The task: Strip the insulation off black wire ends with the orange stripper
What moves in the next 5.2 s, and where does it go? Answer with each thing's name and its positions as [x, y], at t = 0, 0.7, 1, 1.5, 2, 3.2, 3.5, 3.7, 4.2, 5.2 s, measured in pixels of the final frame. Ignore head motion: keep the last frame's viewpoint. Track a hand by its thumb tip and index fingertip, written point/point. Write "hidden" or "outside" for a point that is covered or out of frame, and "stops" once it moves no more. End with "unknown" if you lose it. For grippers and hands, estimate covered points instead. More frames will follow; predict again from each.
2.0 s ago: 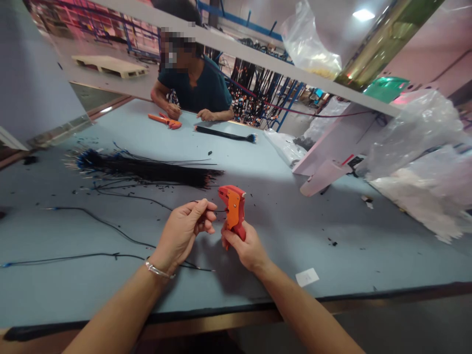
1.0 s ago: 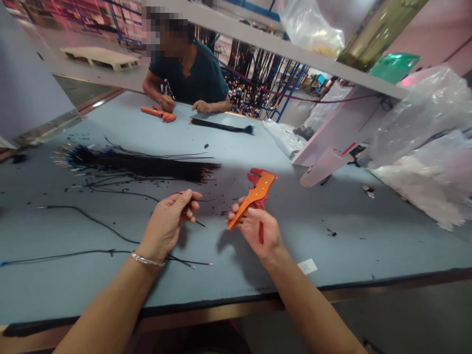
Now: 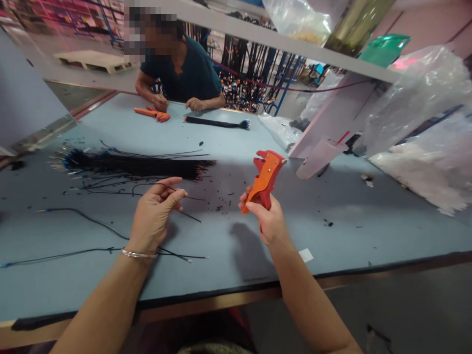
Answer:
orange and red wire stripper: [263, 181] [216, 221] [218, 218] [218, 218] [219, 218] [217, 220] [213, 223] [212, 223] [207, 229] [208, 228]
black wire with blue tip: [186, 197] [173, 191] [182, 196] [182, 195] [184, 196] [169, 198] [164, 204] [163, 204] [157, 207] [159, 208]
left hand: [186, 190]/[181, 180] [172, 187]/[168, 177] [182, 190]/[178, 180] [184, 191]/[179, 181] [184, 191]/[180, 182] [150, 185]/[164, 181] [146, 184]/[156, 179] [141, 183]/[152, 178] [129, 183]/[136, 178] [127, 182]/[140, 179]
right hand: [248, 204]/[249, 192] [220, 246]/[207, 240] [221, 244]/[207, 236] [214, 247]/[206, 238] [210, 245]/[210, 240] [208, 241]/[217, 243] [204, 248]/[213, 248] [205, 251]/[210, 250] [200, 256]/[207, 260] [198, 251]/[206, 258]

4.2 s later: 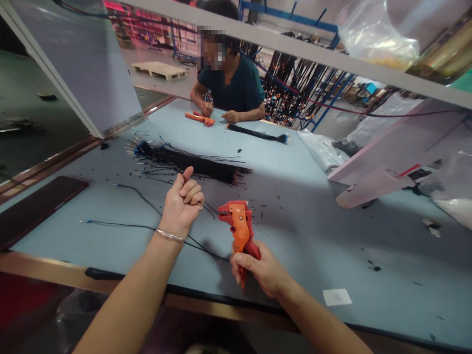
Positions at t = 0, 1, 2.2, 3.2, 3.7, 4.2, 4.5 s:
orange and red wire stripper: [241, 232] [242, 231] [244, 231] [238, 228] [231, 224] [182, 261] [242, 256]
black wire with blue tip: [199, 200] [202, 200] [204, 202] [202, 192] [196, 186] [179, 197] [163, 207]
left hand: [182, 173]/[191, 170] [181, 172]/[193, 171] [188, 175]/[198, 175] [199, 168]/[186, 173] [188, 157]/[175, 164] unknown
right hand: [234, 256]/[236, 262] [232, 250]/[235, 259] [231, 250]/[237, 258] [230, 251]/[237, 254] [226, 255]/[232, 260] [183, 296]/[189, 301] [228, 291]/[233, 294]

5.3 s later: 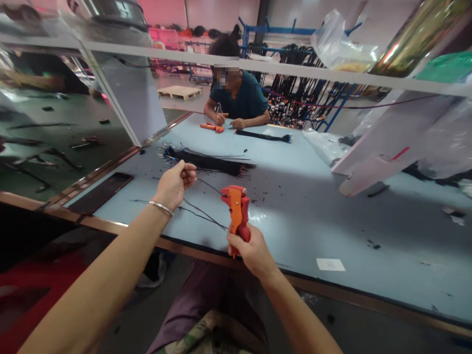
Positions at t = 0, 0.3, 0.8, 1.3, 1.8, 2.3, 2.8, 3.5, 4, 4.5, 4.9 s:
orange and red wire stripper: [237, 213] [261, 191] [260, 187] [258, 187] [229, 214] [229, 214] [229, 215] [228, 213] [217, 215] [221, 217] [233, 215]
black wire with blue tip: [198, 177] [196, 177] [231, 185] [227, 184] [198, 190] [203, 191] [204, 191] [201, 191] [197, 192] [206, 186] [200, 181]
left hand: [184, 162]/[193, 168] [195, 165]/[195, 178] [232, 180]/[233, 193] [223, 174]/[230, 176] [185, 171]/[188, 175] [192, 171]/[192, 176] [194, 171]/[194, 177] [194, 174]/[192, 175] [191, 178]/[184, 184] [197, 157]/[205, 159] [202, 172]/[201, 178]
right hand: [228, 236]/[230, 236] [248, 206]/[249, 205] [244, 202]/[248, 196] [239, 201]/[245, 197] [228, 229]/[223, 230] [228, 229]/[221, 229] [224, 226]/[221, 231] [220, 224]/[225, 232] [216, 234]/[222, 236] [230, 229]/[226, 228] [236, 227]/[234, 226]

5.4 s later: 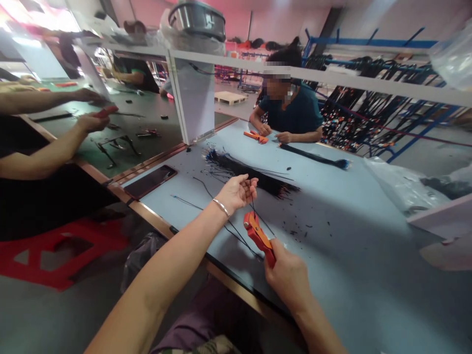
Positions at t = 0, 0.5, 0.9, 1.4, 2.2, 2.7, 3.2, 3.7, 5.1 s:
orange and red wire stripper: [260, 238] [270, 244] [309, 243] [324, 234] [269, 236] [269, 235] [278, 230] stops
black wire with blue tip: [249, 195] [214, 152] [236, 181] [244, 186] [239, 188] [242, 188] [250, 194] [250, 194] [244, 191]
left hand: [248, 177]/[255, 179] [216, 132]/[220, 134] [232, 165]/[228, 175] [241, 172]/[234, 181] [230, 171]/[228, 181] [232, 172]/[230, 183] [244, 177]/[239, 190] [243, 176]/[236, 190] [237, 173]/[231, 186]
right hand: [271, 251]/[268, 254] [271, 264]/[266, 260] [291, 260]/[289, 249] [321, 239]/[313, 231] [274, 262]/[259, 247] [267, 261]/[257, 244] [273, 254]/[263, 240] [270, 254]/[264, 245] [267, 251]/[260, 243]

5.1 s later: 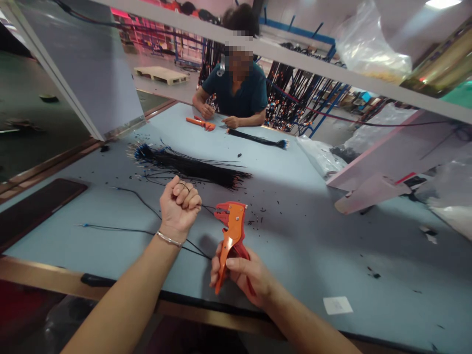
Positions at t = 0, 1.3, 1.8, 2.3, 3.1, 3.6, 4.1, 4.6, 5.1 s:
orange and red wire stripper: [234, 235] [251, 223] [260, 218] [262, 217] [263, 217] [259, 218] [258, 218] stops
black wire with blue tip: [192, 198] [222, 198] [217, 197] [224, 203] [227, 207] [228, 208] [230, 208] [230, 208] [224, 204]
left hand: [179, 178]/[172, 196] [223, 198]/[225, 196] [214, 192]/[215, 192] [224, 200]/[227, 202] [228, 214]/[234, 217] [228, 215]/[236, 217] [230, 214]/[237, 217] [232, 214]/[237, 217] [226, 208]/[230, 211]
right hand: [226, 264]/[219, 254] [241, 246]/[238, 235] [248, 237]/[247, 228] [248, 238]/[248, 228] [252, 249]/[246, 230] [246, 244]/[245, 230] [244, 236]/[247, 234] [246, 241]/[245, 231] [243, 240]/[244, 229]

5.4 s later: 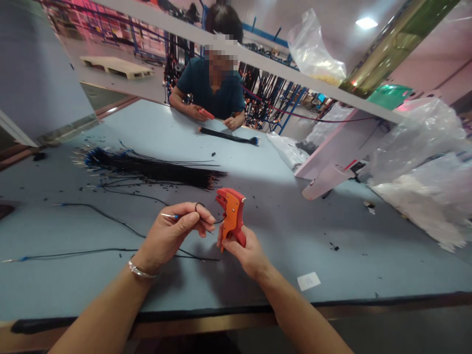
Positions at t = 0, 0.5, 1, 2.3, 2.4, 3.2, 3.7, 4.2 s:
orange and red wire stripper: [232, 217] [231, 219] [234, 216] [258, 209] [257, 213] [238, 220] [227, 225] [232, 220]
black wire with blue tip: [200, 211] [201, 210] [204, 208] [189, 198] [189, 200] [194, 198] [188, 196] [187, 194]
left hand: [201, 215]/[208, 217] [203, 214]/[211, 217] [206, 209]/[209, 213] [196, 198]/[198, 202] [193, 195]/[196, 208] [196, 201]/[200, 200] [193, 195]/[192, 195] [190, 195]/[189, 194]
right hand: [221, 241]/[222, 233] [220, 238]/[224, 240] [223, 229]/[229, 237] [255, 218]/[251, 210] [257, 218]/[254, 212] [246, 239]/[226, 232] [233, 249]/[215, 241] [234, 241]/[221, 232]

